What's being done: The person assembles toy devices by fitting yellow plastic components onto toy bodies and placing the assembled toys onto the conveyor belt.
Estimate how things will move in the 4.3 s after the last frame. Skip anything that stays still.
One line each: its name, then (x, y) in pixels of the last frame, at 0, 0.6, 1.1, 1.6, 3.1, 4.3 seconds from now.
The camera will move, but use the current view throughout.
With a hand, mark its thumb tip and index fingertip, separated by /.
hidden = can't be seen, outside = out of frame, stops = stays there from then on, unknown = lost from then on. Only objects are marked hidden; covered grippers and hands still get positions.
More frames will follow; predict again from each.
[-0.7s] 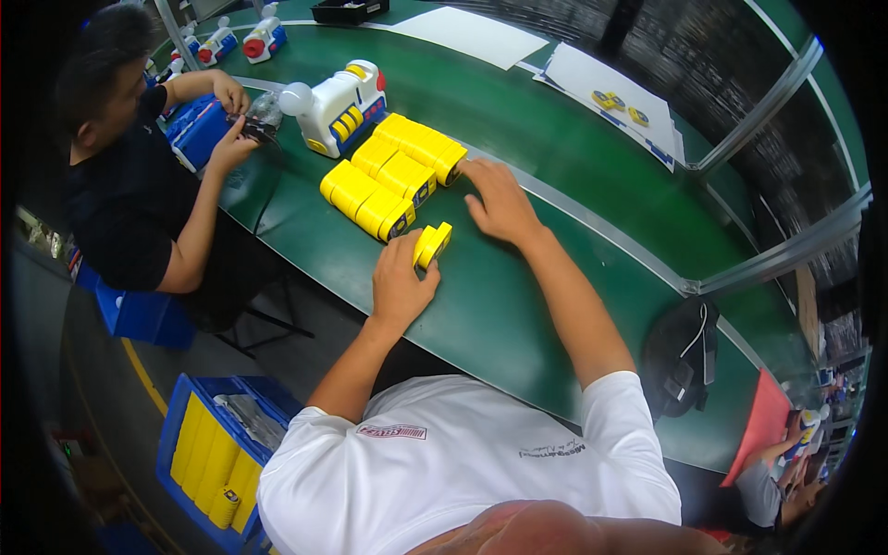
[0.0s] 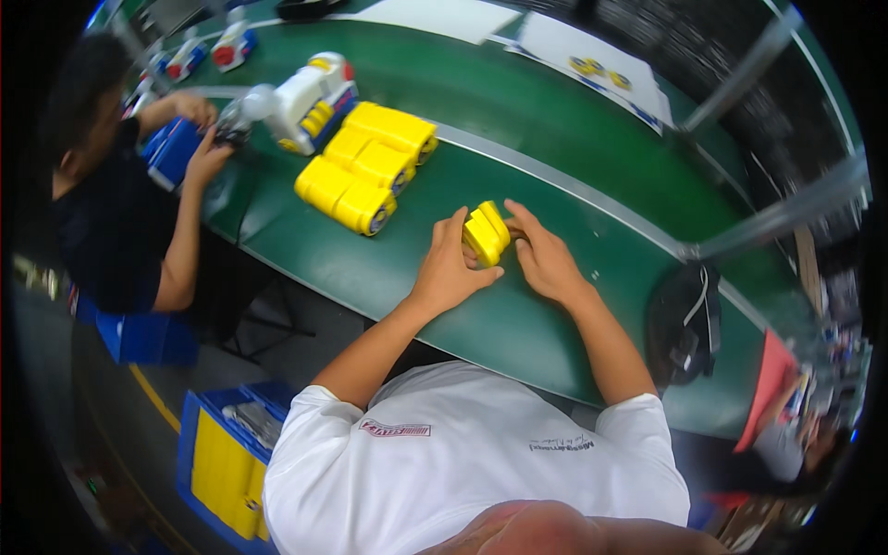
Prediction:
small stack of yellow plastic pieces: (486, 233) (522, 226) (526, 228) (527, 223) (560, 230) (568, 229)
left hand: (488, 266)/(464, 212) (527, 190)/(533, 177) (533, 213)/(535, 204) (533, 214)/(536, 204) (557, 225)/(567, 207) (562, 223)/(566, 206)
right hand: (520, 247)/(510, 213) (516, 249)/(545, 205) (516, 249)/(541, 209) (519, 244)/(543, 208) (553, 247)/(572, 210) (562, 246)/(580, 210)

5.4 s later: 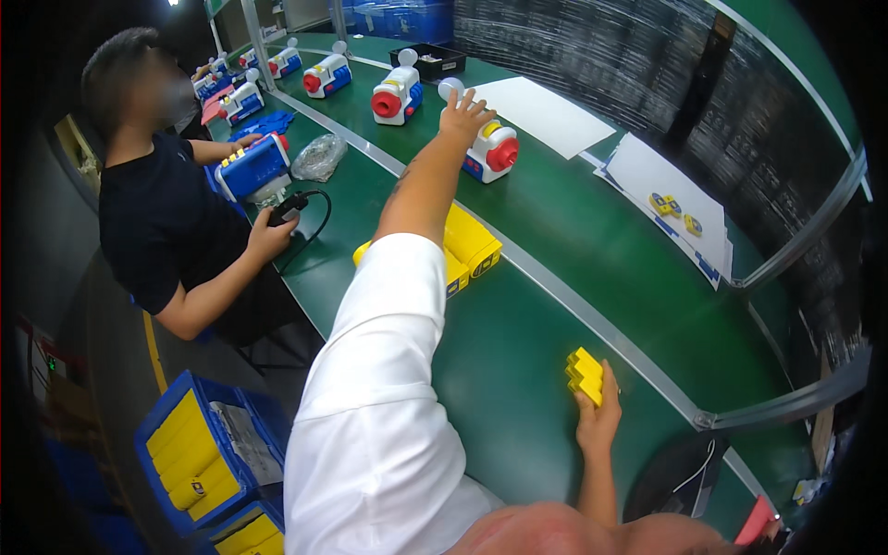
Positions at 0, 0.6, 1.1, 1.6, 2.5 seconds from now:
small stack of yellow plastic pieces: (586, 376) (586, 373) (614, 366) (598, 359) (586, 359)
white and blue toy train body: (484, 146) (556, 170) (585, 304) (588, 309) (588, 313)
left hand: (475, 126)/(495, 109) (538, 175)/(556, 149) (600, 313)/(598, 270) (576, 238)/(579, 259) (547, 279)/(572, 292)
right hand: (580, 391)/(607, 362) (582, 389)/(607, 357) (610, 378)/(635, 355) (587, 373)/(617, 347) (579, 381)/(600, 349)

